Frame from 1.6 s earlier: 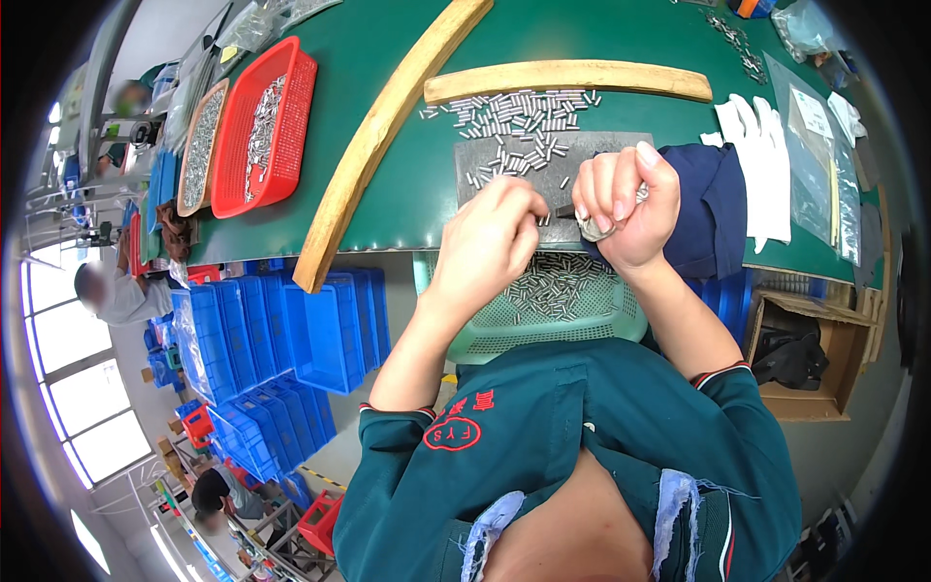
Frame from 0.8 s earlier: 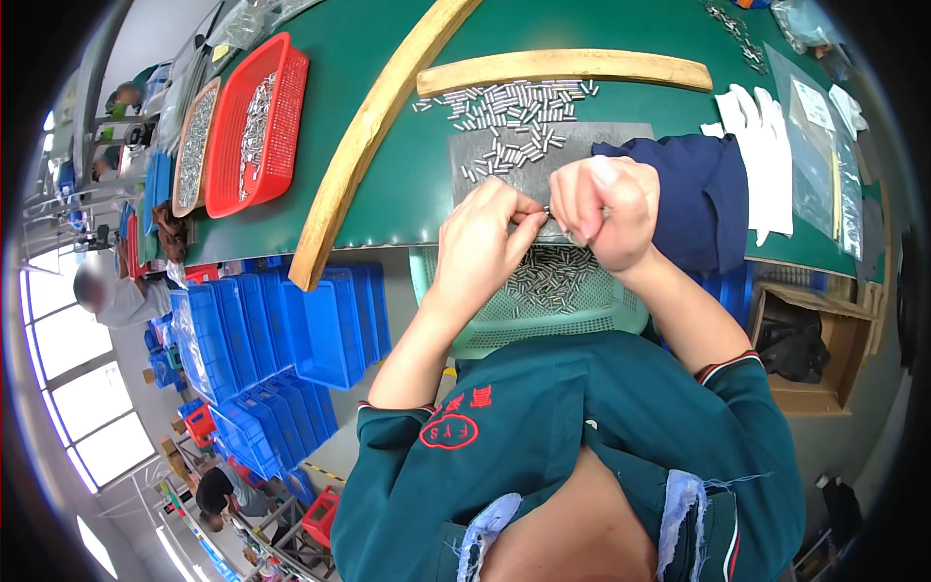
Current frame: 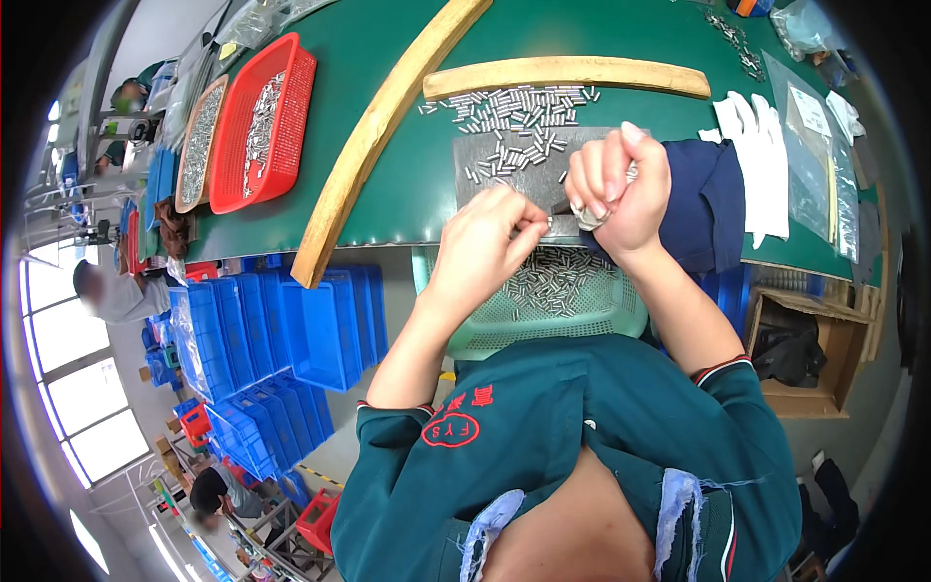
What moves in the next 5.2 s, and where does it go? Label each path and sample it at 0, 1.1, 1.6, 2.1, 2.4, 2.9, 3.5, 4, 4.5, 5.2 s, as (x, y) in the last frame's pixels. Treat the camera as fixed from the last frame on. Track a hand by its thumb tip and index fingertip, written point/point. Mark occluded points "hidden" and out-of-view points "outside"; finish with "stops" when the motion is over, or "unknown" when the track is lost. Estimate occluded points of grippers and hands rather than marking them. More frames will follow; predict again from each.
left hand: (541, 231)/(532, 224) (544, 212)/(536, 205) (536, 216)/(533, 206) (533, 218)/(526, 213) (537, 221)/(528, 216) (546, 231)/(538, 223) (539, 206)/(531, 198) (541, 216)/(533, 209) stops
right hand: (630, 124)/(623, 190) (637, 136)/(624, 203) (632, 135)/(623, 200) (630, 136)/(622, 202) (638, 135)/(627, 203) (636, 130)/(626, 195) (640, 132)/(631, 199) (631, 144)/(623, 212) (641, 133)/(629, 200) (638, 135)/(627, 202)

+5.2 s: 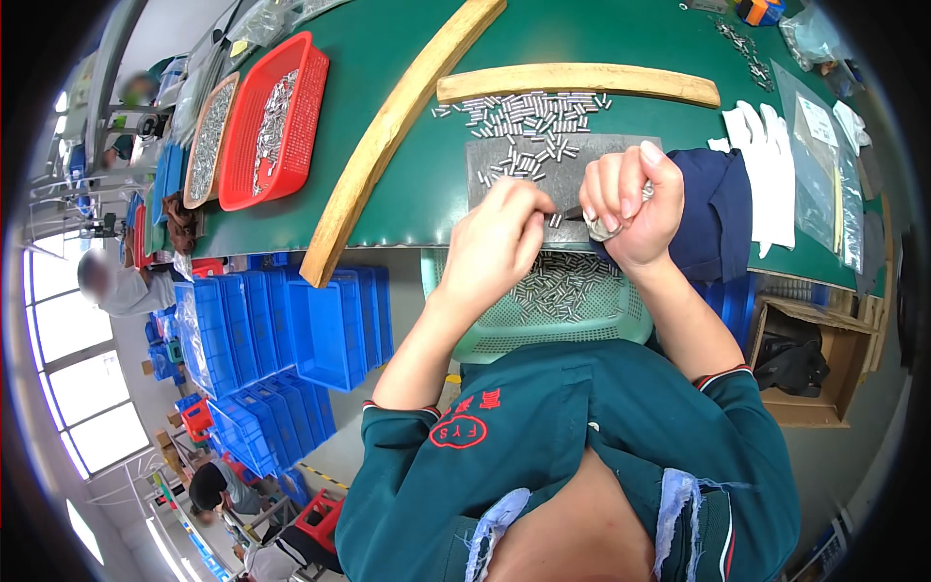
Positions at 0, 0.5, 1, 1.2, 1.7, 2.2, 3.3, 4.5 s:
deburring tool with cloth-wrapped handle: (605, 217) (607, 219) (593, 222) (601, 215) (593, 218) (611, 202) (619, 203) (609, 217)
small metal tube: hidden hidden hidden hidden hidden (486, 183) (500, 187) (555, 222)
left hand: (548, 224)/(546, 216) (548, 226)/(538, 218) (547, 227)/(539, 222) (547, 226)/(541, 219) (548, 236)/(543, 228) (471, 186)/(474, 175) (491, 191)/(481, 186) (543, 227)/(537, 221)
right hand: (649, 144)/(637, 209) (649, 142)/(640, 211) (607, 169)/(609, 235) (638, 136)/(633, 202) (613, 149)/(614, 215) (689, 118)/(645, 191) (694, 113)/(661, 185) (653, 139)/(640, 209)

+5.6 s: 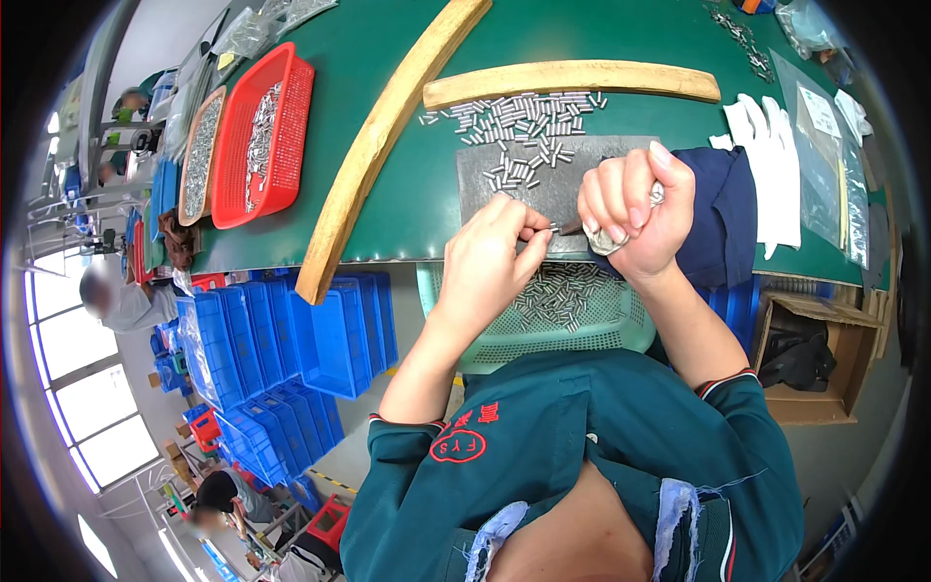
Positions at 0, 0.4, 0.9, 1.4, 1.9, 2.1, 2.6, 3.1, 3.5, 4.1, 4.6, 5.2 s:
deburring tool with cloth-wrapped handle: (610, 228) (589, 230) (602, 222) (598, 220) (606, 215) (608, 219) (603, 225) stops
small metal tube: hidden hidden hidden hidden (498, 185) (506, 197) (551, 227) (552, 226) (553, 225) (545, 228) (551, 229) (552, 227)
left hand: (542, 234)/(536, 228) (542, 235)/(533, 230) (542, 233)/(536, 229) (550, 251)/(545, 243) (485, 190)/(491, 179) (494, 205)/(492, 197) (542, 233)/(533, 226) (544, 235)/(535, 230) (543, 233)/(538, 225) (541, 232)/(534, 222) (544, 234)/(533, 229) (545, 237)/(533, 234)
right hand: (657, 144)/(646, 218) (609, 162)/(611, 240) (645, 136)/(636, 210) (634, 139)/(625, 210) (649, 121)/(643, 193) (651, 126)/(644, 201) (644, 137)/(638, 214) (632, 142)/(627, 219) (641, 144)/(629, 220) (642, 146)/(635, 221) (640, 146)/(637, 222) (639, 135)/(634, 210)

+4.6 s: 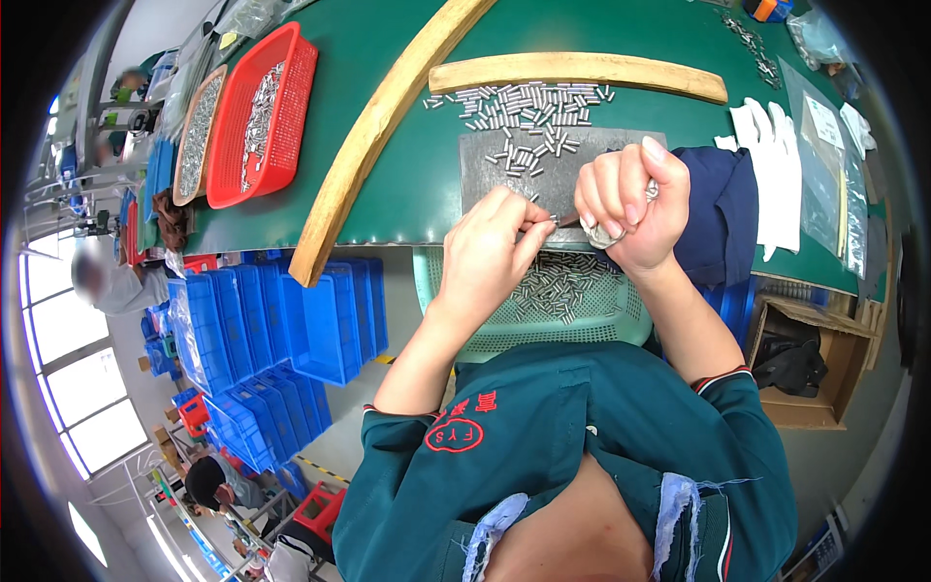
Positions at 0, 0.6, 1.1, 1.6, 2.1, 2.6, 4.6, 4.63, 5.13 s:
small metal tube: (553, 220) (554, 218) (566, 276) hidden hidden hidden hidden hidden hidden
small metal tube: (534, 198) (534, 198) (534, 198) (534, 198) (554, 215) (553, 214) (552, 216) (552, 217) (557, 233)
left hand: (545, 225)/(535, 219) (546, 228)/(534, 224) (546, 249)/(541, 241) (519, 197)/(511, 189) (545, 226)/(533, 220) (543, 224)/(529, 220) (541, 226)/(533, 221) (541, 226)/(533, 221) (547, 236)/(542, 227)

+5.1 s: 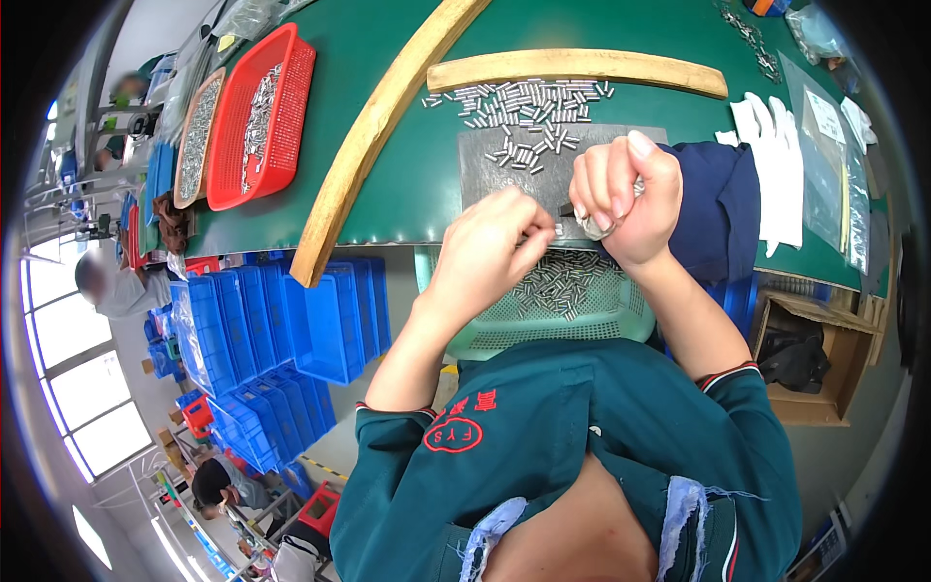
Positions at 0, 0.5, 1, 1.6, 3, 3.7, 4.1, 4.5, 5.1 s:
small metal tube: hidden (535, 169) (554, 210) (555, 211) (553, 208) (552, 211) hidden hidden hidden
small metal tube: hidden hidden hidden hidden hidden hidden hidden (506, 161) (540, 207)
left hand: (547, 233)/(542, 224) (533, 177)/(525, 164) (542, 216)/(537, 207) (542, 216)/(541, 206) (542, 219)/(533, 212) (543, 221)/(535, 214) (496, 168)/(479, 158) (503, 171)/(486, 163) (532, 213)/(525, 204)
right hand: (635, 133)/(629, 209) (650, 124)/(639, 197) (653, 131)/(640, 205) (659, 134)/(643, 206) (607, 157)/(609, 226) (600, 149)/(602, 224) (644, 118)/(637, 189) unknown

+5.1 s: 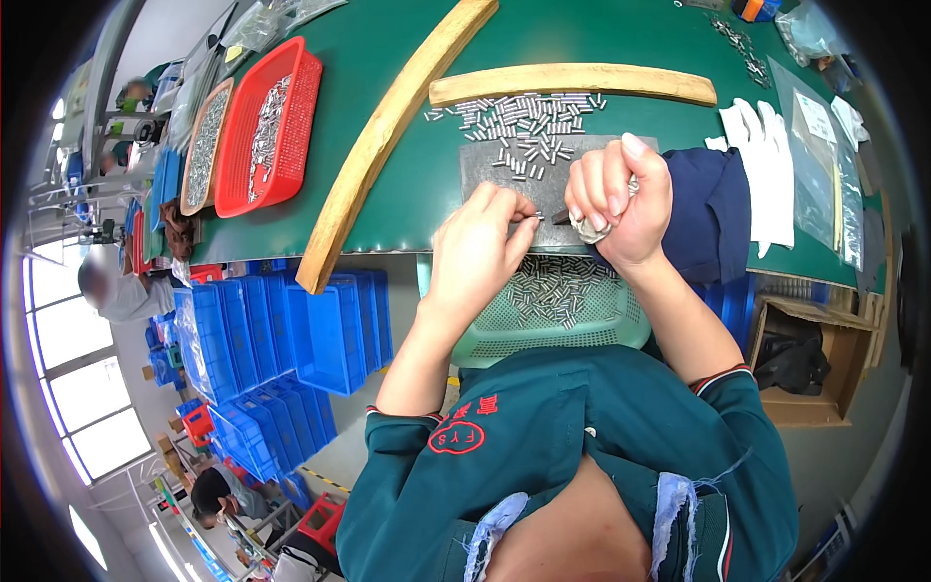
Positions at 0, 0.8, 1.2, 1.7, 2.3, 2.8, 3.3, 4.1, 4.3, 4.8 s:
left hand: (531, 222)/(523, 213) (537, 229)/(531, 223) (539, 227)/(534, 221) (533, 226)/(530, 218) (539, 227)/(532, 216) (538, 224)/(534, 212) (542, 224)/(539, 216) (539, 229)/(536, 221) (544, 240)/(542, 230) (508, 184)/(501, 181)
right hand: (631, 135)/(626, 204) (634, 135)/(627, 207) (611, 148)/(612, 218) (632, 139)/(626, 210) (631, 139)/(626, 208) (640, 143)/(633, 212) (615, 155)/(617, 228) (629, 140)/(624, 208) (638, 139)/(628, 208) (639, 139)/(630, 207)

